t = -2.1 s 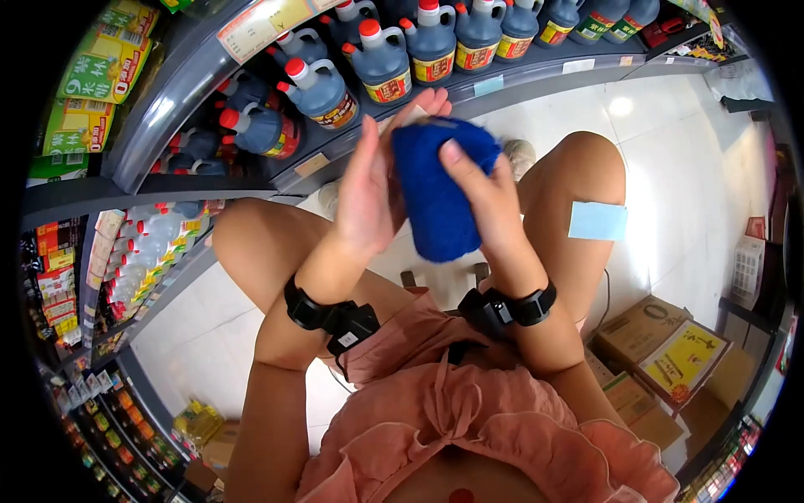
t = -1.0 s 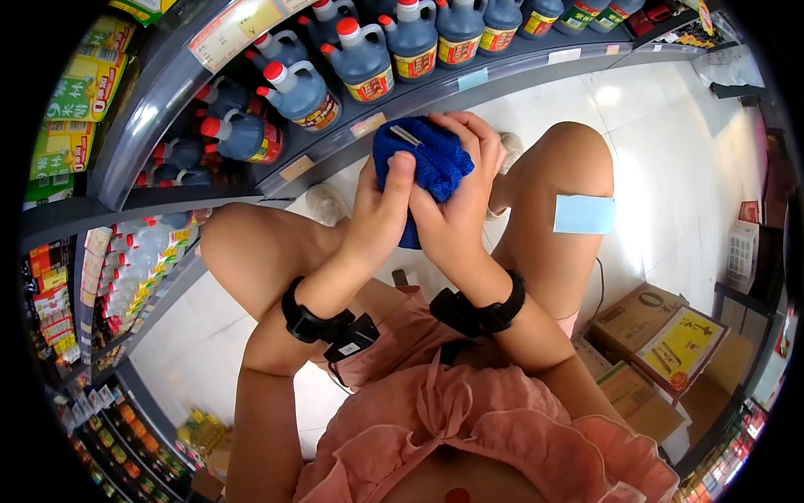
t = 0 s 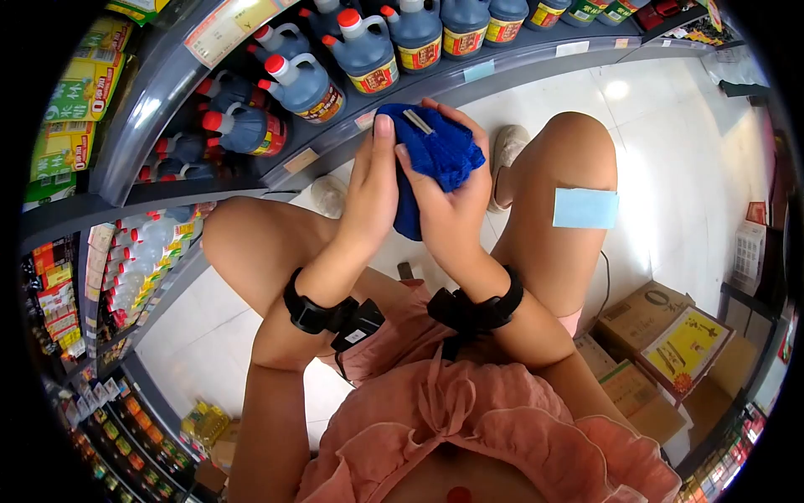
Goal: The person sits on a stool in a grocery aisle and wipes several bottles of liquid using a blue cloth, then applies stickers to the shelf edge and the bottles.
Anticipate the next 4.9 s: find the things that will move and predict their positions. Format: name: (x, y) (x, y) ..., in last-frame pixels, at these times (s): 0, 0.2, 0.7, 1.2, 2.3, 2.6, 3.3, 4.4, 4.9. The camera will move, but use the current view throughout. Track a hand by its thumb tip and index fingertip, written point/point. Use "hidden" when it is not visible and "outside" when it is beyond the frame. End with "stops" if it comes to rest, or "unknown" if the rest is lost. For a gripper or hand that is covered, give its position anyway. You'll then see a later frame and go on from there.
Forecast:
blue cloth: (430, 157) (440, 159) (482, 203) (385, 299) (423, 282) (561, 286) (662, 301) (651, 278) (617, 274)
light blue label: (585, 207) (585, 207) (585, 207) (585, 207) (585, 207) (585, 207) (585, 207) (606, 205) (609, 202)
red, white and yellow price tag: hidden (368, 176) (349, 145) (330, 141) (356, 130) (458, 154) (590, 214) stops
left hand: (364, 113)/(414, 120) (317, 100)/(400, 105) (273, 95)/(379, 73) (226, 117)/(326, 53) (278, 116)/(354, 53) (370, 122)/(436, 83) (529, 184)/(535, 178) (565, 212)/(561, 208) (566, 212)/(560, 210)
right hand: (396, 166)/(445, 104) (419, 148)/(465, 90) (549, 221)/(494, 91) (383, 329)/(354, 247) (419, 316)/(404, 228) (638, 250)/(551, 206) (678, 248)/(665, 256) (687, 249)/(648, 245) (660, 253)/(594, 222)

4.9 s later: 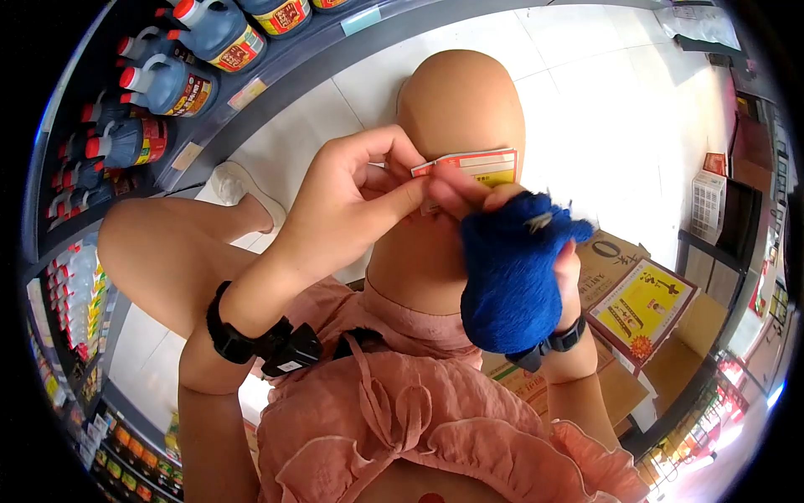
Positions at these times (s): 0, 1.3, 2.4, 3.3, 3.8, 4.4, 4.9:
blue cloth: (515, 273) (541, 323) (160, 424) (177, 276) (203, 262) (214, 255) (213, 257)
light blue label: (465, 171) (241, 413) hidden hidden hidden hidden hidden
red, white and yellow price tag: (467, 172) (391, 204) (119, 411) hidden hidden hidden hidden
left hand: (435, 180)/(425, 178) (338, 214)/(325, 203) (111, 419)/(99, 423) unknown
right hand: (591, 242)/(480, 192) (625, 316)/(508, 200) (144, 455)/(141, 362) (149, 289)/(151, 256) (174, 286)/(171, 248) (181, 275)/(178, 239) unknown

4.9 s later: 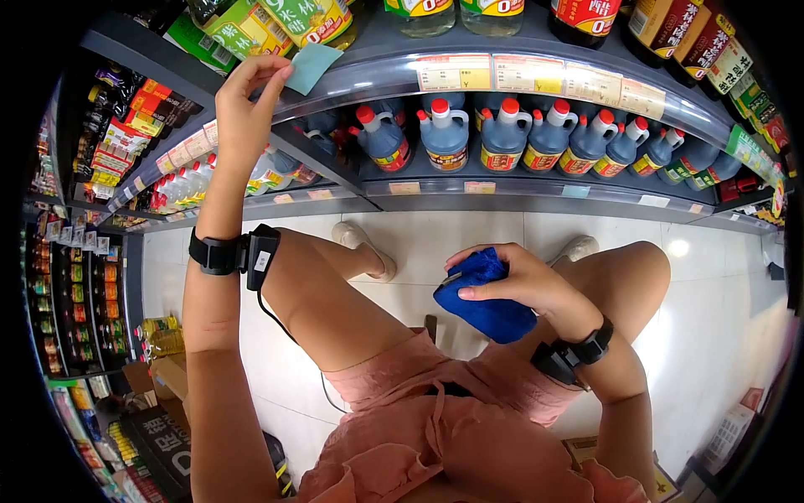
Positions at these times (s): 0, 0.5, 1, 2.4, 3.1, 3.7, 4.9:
blue cloth: (485, 293) (481, 293) (474, 289) (368, 136) (363, 133) (361, 141) (345, 148)
light blue label: (312, 67) (291, 70) (302, 84) (259, 74) (283, 79) (282, 80) (285, 61)
left hand: (287, 67)/(286, 61) (272, 72)/(269, 67) (279, 81)/(275, 76) (226, 90)/(228, 88) (249, 93)/(247, 92) (248, 96)/(245, 93) (245, 69)/(243, 62)

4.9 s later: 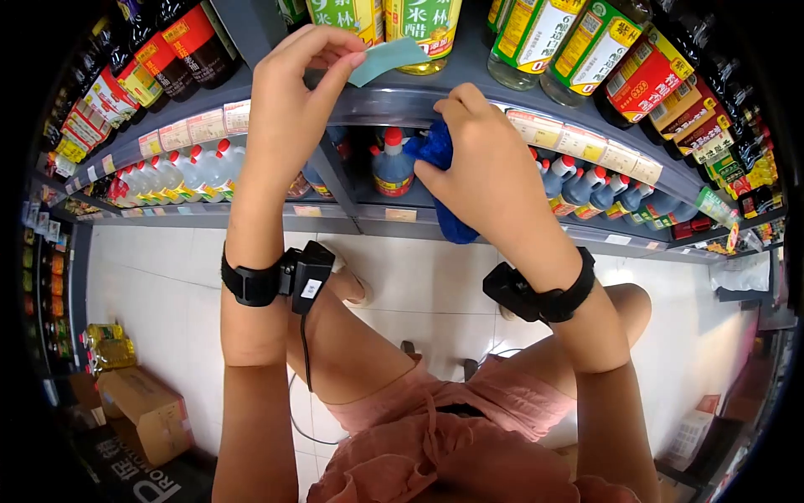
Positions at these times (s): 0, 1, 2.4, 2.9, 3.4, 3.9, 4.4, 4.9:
blue cloth: (442, 176) (447, 178) (494, 254) (490, 278) (489, 273) (518, 158) (348, 134) (509, 158)
light blue label: (386, 60) (378, 110) (372, 107) stops
left hand: (358, 52)/(354, 42) (357, 99)/(364, 86) (397, 164)/(409, 106) (381, 162)/(389, 106) (354, 156)/(360, 118) (300, 153)/(294, 133) (323, 139)/(307, 114) (341, 124)/(312, 109)
right hand: (425, 163)/(448, 129) (433, 160)/(456, 123) (491, 226)/(491, 211) (486, 252)/(481, 249) (499, 256)/(491, 248) (516, 168)/(528, 119) (362, 151)/(354, 97) (506, 171)/(517, 118)

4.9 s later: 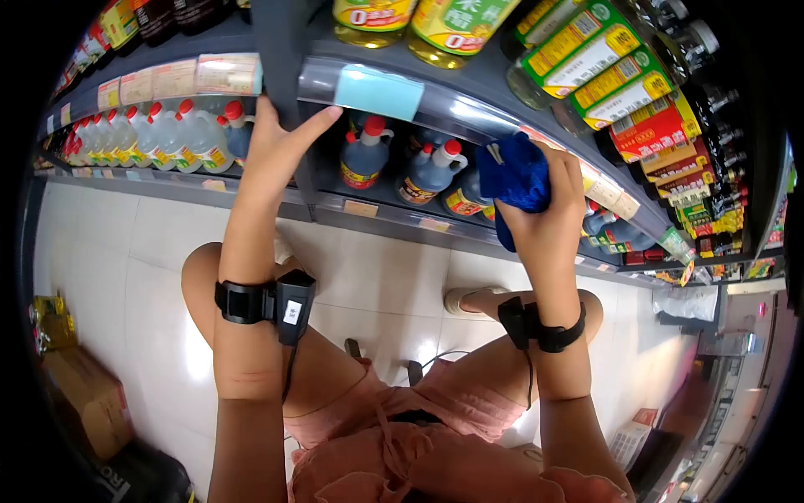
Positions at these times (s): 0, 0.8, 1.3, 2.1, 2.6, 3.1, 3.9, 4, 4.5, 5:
blue cloth: (514, 180) (608, 252) (493, 291) (411, 233) (337, 208) (420, 225) (526, 268) (530, 278) (556, 265) (558, 267)
left hand: (334, 103)/(299, 78) (310, 100)/(285, 88) (312, 82)/(293, 85) (310, 99)/(295, 92) (316, 105)/(303, 94) (307, 101)/(290, 99) (314, 97)/(290, 95) (310, 101)/(283, 95) (403, 205)/(390, 180) (450, 162)/(452, 149)
right hand: (506, 191)/(534, 141) (608, 243)/(619, 240) (492, 276)/(494, 277) (414, 242)/(419, 212) (347, 213)/(348, 190) (424, 232)/(432, 207) (519, 262)/(533, 252) (523, 271)/(535, 259) (554, 264)/(562, 242) (557, 270)/(566, 248)

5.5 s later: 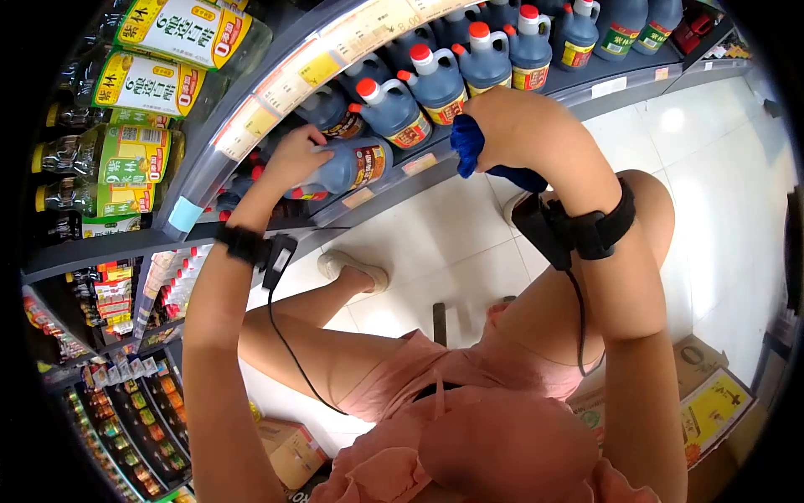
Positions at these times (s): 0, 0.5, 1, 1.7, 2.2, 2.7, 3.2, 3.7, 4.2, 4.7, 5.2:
blue cloth: (484, 151) (355, 169) (316, 265) (306, 294) (267, 307) (277, 311) (322, 335) (291, 332) (310, 348) (311, 356) (310, 348)
dark vinegar jug with brown label: (345, 165) (286, 300) (288, 327) (298, 342) (305, 361) (312, 370) (306, 373) (316, 374) (326, 380) (323, 379) (316, 367)
left hand: (327, 153)/(319, 142) (232, 344)/(208, 357) (264, 370)/(242, 379) (292, 383)/(253, 342) (308, 383)/(249, 355) (323, 392)/(255, 377) (324, 384)/(257, 382) (319, 377)/(258, 378) (312, 376)/(266, 379) (301, 371)/(263, 381) (306, 369)/(253, 368)
right hand: (481, 160)/(477, 124) (324, 170)/(341, 138) (286, 264)/(305, 236) (283, 298)/(297, 268) (272, 329)/(250, 283) (275, 323)/(261, 288) (313, 345)/(310, 312) (305, 330)/(267, 307) (324, 345)/(291, 337) (319, 355)/(290, 345) (318, 353)/(293, 340)

